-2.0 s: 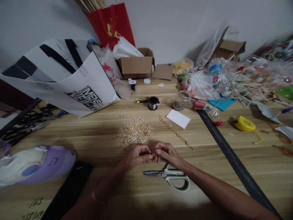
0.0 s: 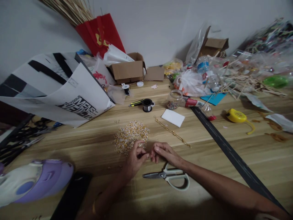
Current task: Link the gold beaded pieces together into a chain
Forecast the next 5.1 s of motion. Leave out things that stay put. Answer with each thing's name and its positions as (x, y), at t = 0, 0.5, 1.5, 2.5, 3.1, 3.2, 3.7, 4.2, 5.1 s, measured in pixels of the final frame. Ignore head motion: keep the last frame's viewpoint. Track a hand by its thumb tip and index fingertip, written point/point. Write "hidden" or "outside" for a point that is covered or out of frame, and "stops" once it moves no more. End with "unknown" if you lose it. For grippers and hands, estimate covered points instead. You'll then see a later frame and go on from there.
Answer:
left hand: (149, 155)/(146, 144) (148, 155)/(146, 153) (150, 159)/(150, 161) (152, 165)/(149, 167) (149, 160)/(146, 161) (148, 157)/(146, 158) stops
right hand: (156, 148)/(153, 157) (155, 149)/(153, 157) (156, 148)/(149, 148) (153, 158)/(145, 150) (150, 160)/(148, 156) (150, 160)/(150, 159) (148, 159)/(149, 159) (149, 158)/(150, 160) (150, 156)/(151, 159)

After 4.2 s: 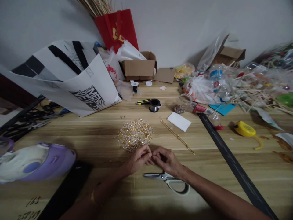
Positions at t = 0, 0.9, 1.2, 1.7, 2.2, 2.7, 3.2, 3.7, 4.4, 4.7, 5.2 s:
short gold beaded chain: (152, 157) (152, 157) (152, 158) (148, 158) (143, 163) (137, 168) (139, 167) (136, 168) (133, 169) stops
left hand: (154, 154)/(150, 156) (153, 154)/(150, 158) (151, 161)/(150, 165) (140, 165)/(144, 162) (131, 173)/(136, 170) (125, 173)/(124, 175) (132, 168)/(134, 170) (139, 191)/(144, 163) (143, 160)/(145, 150) (136, 144)/(137, 146) (138, 136)/(138, 139)
right hand: (153, 157)/(153, 159) (154, 156)/(155, 159) (155, 155)/(155, 158) (155, 155)/(155, 158) (155, 157)/(155, 161) (151, 167)/(152, 168) stops

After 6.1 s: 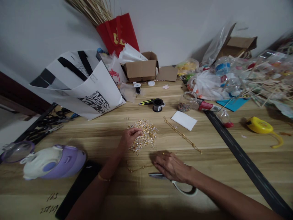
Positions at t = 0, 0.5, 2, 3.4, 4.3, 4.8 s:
left hand: (141, 132)/(142, 131) (143, 135)/(143, 132) (141, 132)/(142, 134) (140, 135)/(140, 137) (144, 139)/(143, 135) (147, 158)/(151, 158)

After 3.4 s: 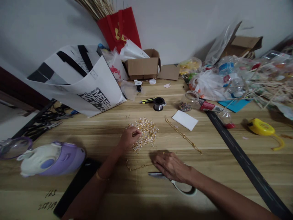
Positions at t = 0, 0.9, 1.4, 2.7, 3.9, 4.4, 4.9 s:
short gold beaded chain: (139, 167) (139, 167) (139, 167) (147, 164) stops
small gold beaded link: (141, 133) (143, 134) hidden hidden (150, 153) (151, 154) (153, 156)
left hand: (141, 134)/(141, 135) (144, 138)/(144, 134) (147, 157)/(151, 158) (147, 156)/(148, 161) (148, 154)/(149, 157) (153, 156)/(149, 156) (154, 159)/(152, 156)
right hand: (155, 164)/(157, 166) (156, 164)/(157, 166) (156, 164)/(156, 165) (157, 160)/(158, 162) stops

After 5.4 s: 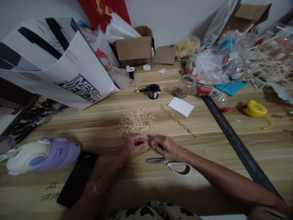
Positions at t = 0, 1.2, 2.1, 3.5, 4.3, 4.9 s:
short gold beaded chain: (145, 151) (146, 150) (146, 150) (149, 148) stops

